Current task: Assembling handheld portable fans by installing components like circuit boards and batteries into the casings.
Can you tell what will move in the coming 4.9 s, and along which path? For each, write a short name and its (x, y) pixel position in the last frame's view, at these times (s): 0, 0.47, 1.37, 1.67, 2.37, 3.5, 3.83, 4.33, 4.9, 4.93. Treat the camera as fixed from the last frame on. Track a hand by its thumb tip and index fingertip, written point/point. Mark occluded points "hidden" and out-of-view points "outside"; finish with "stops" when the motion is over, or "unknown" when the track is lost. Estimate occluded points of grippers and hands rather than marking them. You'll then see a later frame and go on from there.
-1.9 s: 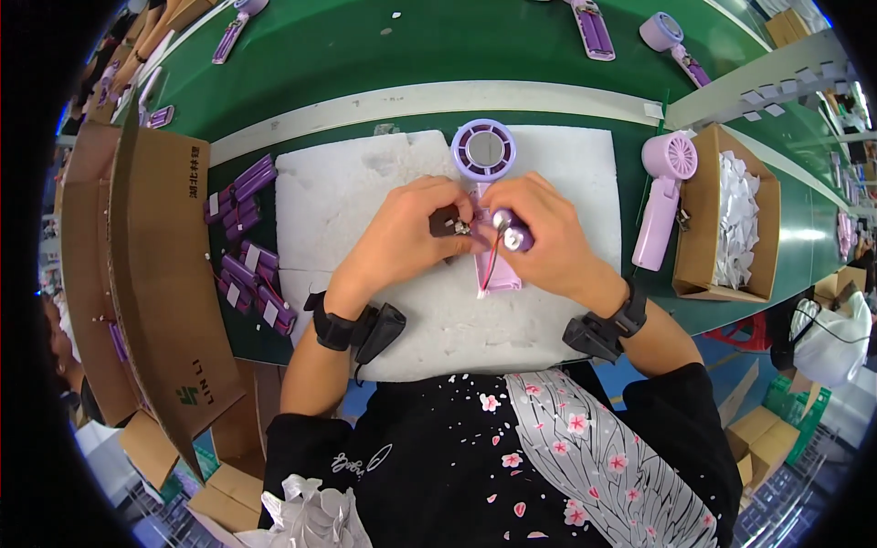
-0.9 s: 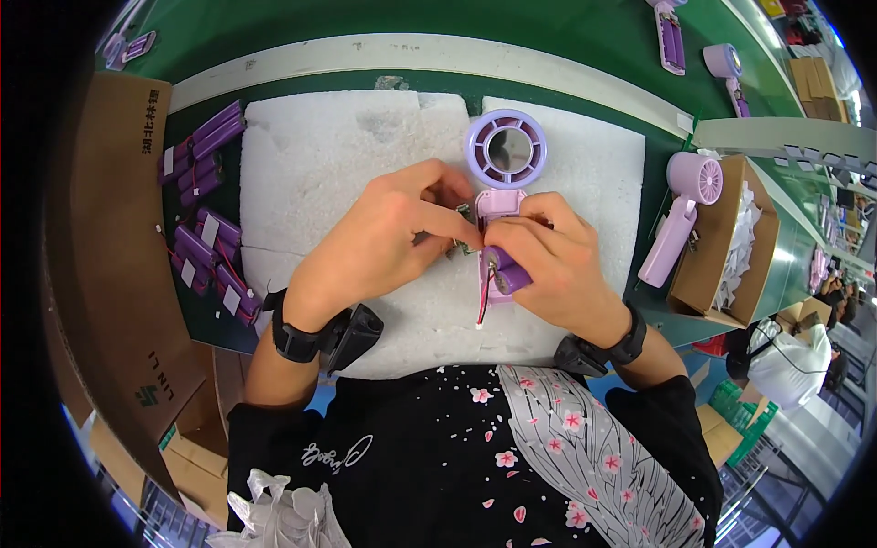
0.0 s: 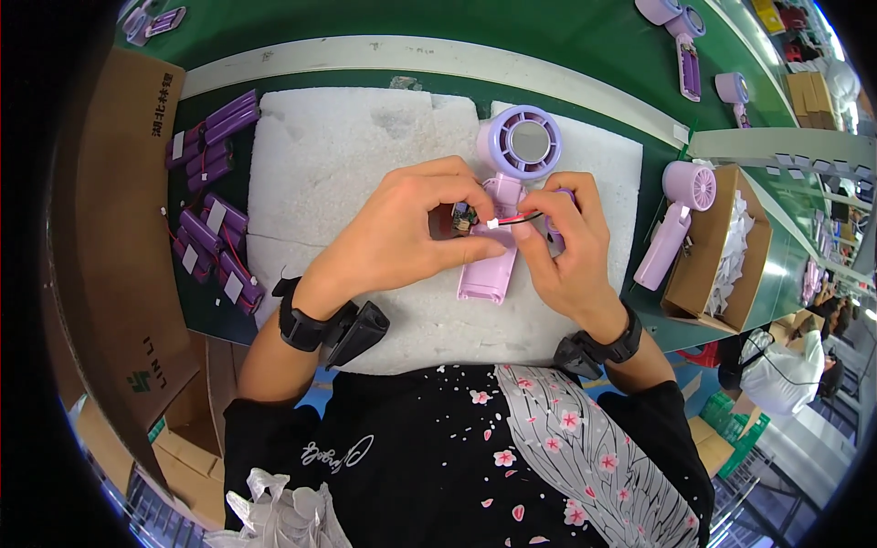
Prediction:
purple battery pack with wire: (559, 222) (547, 222) (541, 221) (543, 217) (545, 216) (549, 228) (557, 233) (556, 248) stops
small green circuit board: (465, 216) (463, 213) (472, 204) (472, 206) (482, 202) (512, 205) (508, 207) (507, 219) stops
left hand: (485, 242)/(480, 226) (472, 237)/(488, 213) (457, 234)/(474, 200) (459, 231)/(472, 205) (465, 232)/(485, 196) (466, 223)/(487, 197) (485, 232)/(505, 187) (489, 243)/(522, 193) (494, 238)/(523, 191) (494, 237)/(523, 191)
right hand: (515, 229)/(523, 203) (499, 237)/(506, 225) (495, 240)/(505, 230) (498, 236)/(510, 230) (502, 231)/(515, 224) (502, 220)/(511, 187) (516, 218)/(526, 192) (524, 232)/(527, 213) (528, 228)/(531, 205) (528, 228)/(531, 205)

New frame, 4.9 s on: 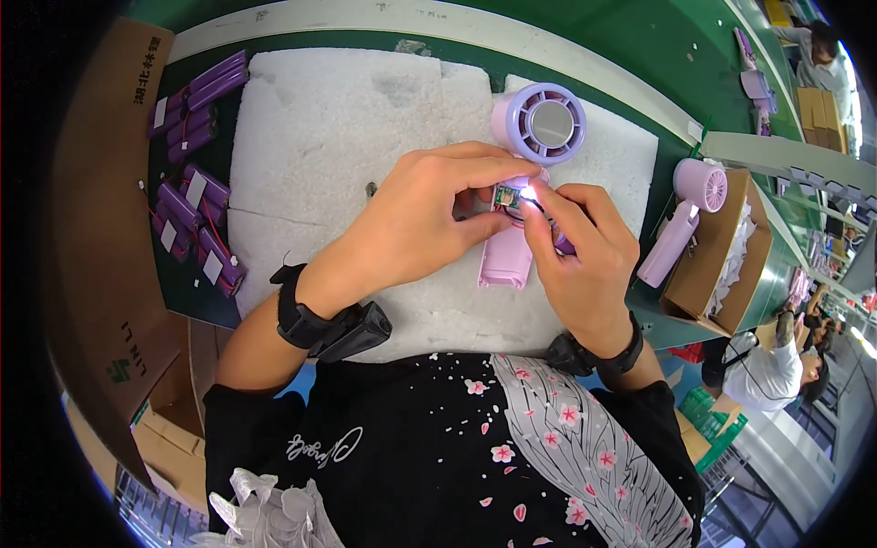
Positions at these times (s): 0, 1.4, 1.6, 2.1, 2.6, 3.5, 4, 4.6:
lilac handheld fan with open handle: (523, 178) (489, 144) (485, 150) (482, 149) (456, 132) (455, 136) (464, 145) (472, 144)
purple battery pack with wire: (562, 238) (541, 192) (533, 197) (527, 191) (501, 169) (524, 188) (516, 254) (478, 242)
small green circuit board: (513, 197) (481, 162) (474, 167) (474, 163) (450, 142) (449, 152) (461, 164) (476, 162)
white adhesive backing paper: hidden (551, 194) (544, 197) (538, 190) (511, 162) hidden hidden hidden
left hand: (496, 221)/(531, 173) (450, 175)/(495, 155) (446, 183)/(489, 162) (447, 174)/(488, 153) (424, 156)/(460, 132) (426, 168)/(460, 136) (442, 181)/(469, 147) (446, 180)/(482, 149)
right hand: (532, 213)/(538, 189) (565, 208)/(562, 180) (548, 218)/(547, 205) (536, 208)/(542, 202) (511, 194)/(515, 185) (546, 206)/(569, 168) (520, 300)/(479, 187) (487, 288)/(481, 198)

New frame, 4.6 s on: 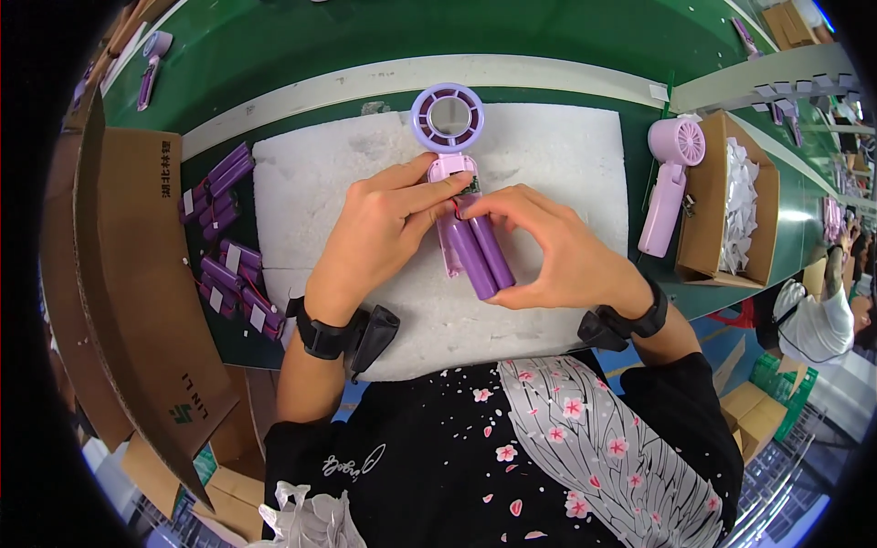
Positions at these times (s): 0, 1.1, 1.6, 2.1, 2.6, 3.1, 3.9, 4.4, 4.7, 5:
lilac handheld fan with open handle: (452, 173) (398, 197) (382, 206) (367, 209) (367, 209) (377, 211) (372, 190) (420, 194) (436, 192) (388, 219)
purple battery pack with wire: (478, 255) (482, 237) (481, 235) (481, 237) (482, 233) (478, 232) (486, 237) (487, 243) stops
small green circuit board: (463, 186) (477, 188) (482, 184) (479, 187) (482, 185) (482, 184) (491, 193) (485, 201) (488, 201) (495, 199)
left hand: (442, 209)/(464, 174) (454, 201)/(479, 172) (461, 208)/(484, 172) (479, 236)/(492, 172) (479, 236)/(492, 173) (476, 237)/(490, 169) (487, 242)/(500, 174) (490, 248)/(498, 183) (493, 249)/(501, 184) (497, 245)/(507, 182)
right hand: (499, 295)/(471, 217) (495, 270)/(508, 249) (498, 267)/(520, 251) (499, 270)/(524, 247) (498, 269)/(522, 246) (488, 270)/(509, 235) (504, 211)/(502, 196) (497, 213)/(492, 203) (503, 219)/(497, 207) (511, 214)/(509, 207)

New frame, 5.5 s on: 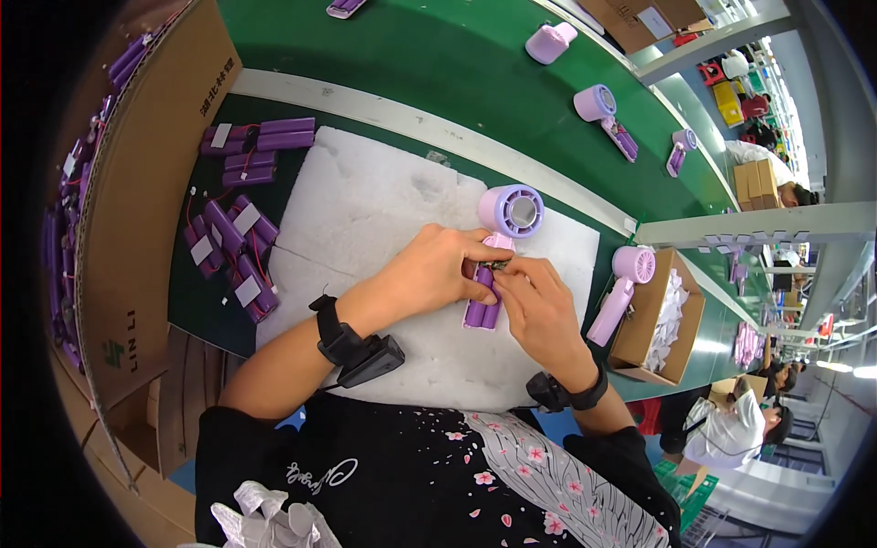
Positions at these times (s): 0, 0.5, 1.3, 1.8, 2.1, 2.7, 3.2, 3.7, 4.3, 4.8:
lilac handheld fan with open handle: (497, 252) (476, 198) (415, 17) stops
purple battery pack with wire: (484, 299) (483, 239) (529, 48) stops
lilac handheld fan with open handle: (551, 41) (551, 41) (576, 48) (510, 264) (508, 264) (515, 265) (503, 254) stops
purple battery pack with wire: (286, 133) (286, 133) (286, 133) (286, 133) (286, 133) (380, 111) (537, 269) (506, 307) (495, 306) (483, 314)
small green circuit board: hidden hidden hidden (513, 257) (516, 255) (510, 266) (471, 257) (458, 267) (462, 273) (466, 266)
left hand: (481, 301)/(510, 252) (485, 259)/(501, 195) (489, 230)/(488, 178) (521, 272)/(532, 235) (508, 272)/(517, 253) (506, 280)/(504, 269) (480, 268)/(480, 257) (456, 282)/(463, 263) (449, 287)/(460, 266) (440, 282)/(466, 278)
right hand: (499, 292)/(502, 272) (485, 269)/(487, 212) (585, 58)/(588, 31) (562, 186)/(541, 200) (475, 140)/(472, 103) (374, 145)/(382, 94) (508, 272)/(529, 263) (482, 286)/(503, 278) (480, 293)/(489, 280) (479, 301)/(483, 287)

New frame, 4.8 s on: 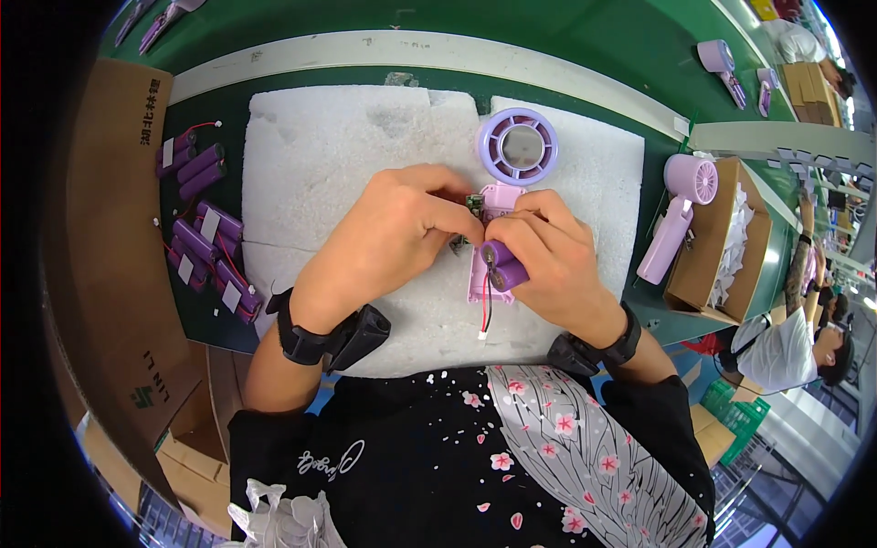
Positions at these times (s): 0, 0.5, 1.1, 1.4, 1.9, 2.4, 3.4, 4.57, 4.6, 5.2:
purple battery pack with wire: (503, 263) (572, 222) (540, 241) (536, 236) (543, 233) (543, 234) (550, 231) (560, 236) (560, 235) (549, 248)
small green circuit board: (473, 210) (462, 225) (457, 214) (451, 210) (466, 214) (467, 208) (509, 209) (511, 212) stops
left hand: (444, 233)/(474, 225) (459, 246)/(470, 235) (478, 239)/(471, 221) (469, 224)/(470, 209) (460, 244)/(491, 206) (463, 238)/(471, 202) (474, 228)/(492, 196) (481, 233)/(503, 186) stops
right hand: (498, 246)/(496, 233) (528, 217)/(541, 192) (499, 231)/(511, 222) (495, 234)/(499, 224) (498, 240)/(500, 228) (498, 234)/(504, 226) (506, 225)/(521, 190) (524, 223)/(535, 204) (524, 224)/(535, 205) (519, 233)/(529, 214)

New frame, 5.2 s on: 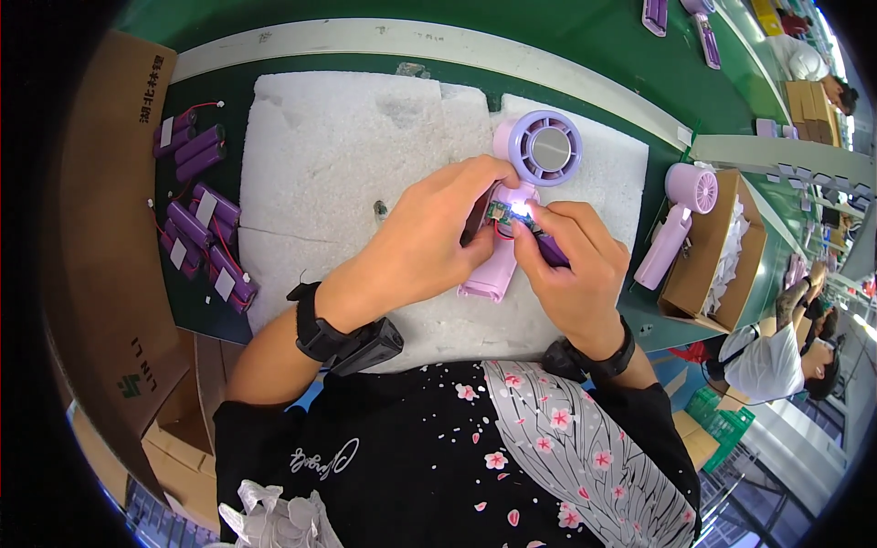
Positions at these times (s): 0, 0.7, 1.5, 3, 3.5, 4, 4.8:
lilac handheld fan with open handle: (518, 199) (515, 203) (479, 168) (437, 145) (440, 146) (461, 160) (474, 157)
purple battery pack with wire: (552, 248) (553, 249) (527, 224) (486, 200) (482, 194) (516, 208) (520, 260)
small green circuit board: (510, 214) (514, 221) (468, 184) (427, 157) (429, 155) (455, 172) (472, 174)
white adhesive backing paper: hidden hidden (532, 226) (492, 199) (488, 186) hidden hidden
left hand: (486, 229)/(513, 182) (475, 216)/(522, 203) (442, 195)/(478, 168) (405, 170)/(433, 144) (406, 172)/(435, 143) (429, 185)/(464, 155) (451, 190)/(482, 156)
right hand: (521, 231)/(532, 213) (516, 253)/(532, 210) (546, 220)/(554, 203) (491, 220)/(501, 218) (488, 219)/(497, 215) (687, 230)/(696, 212) (528, 283)/(500, 186)

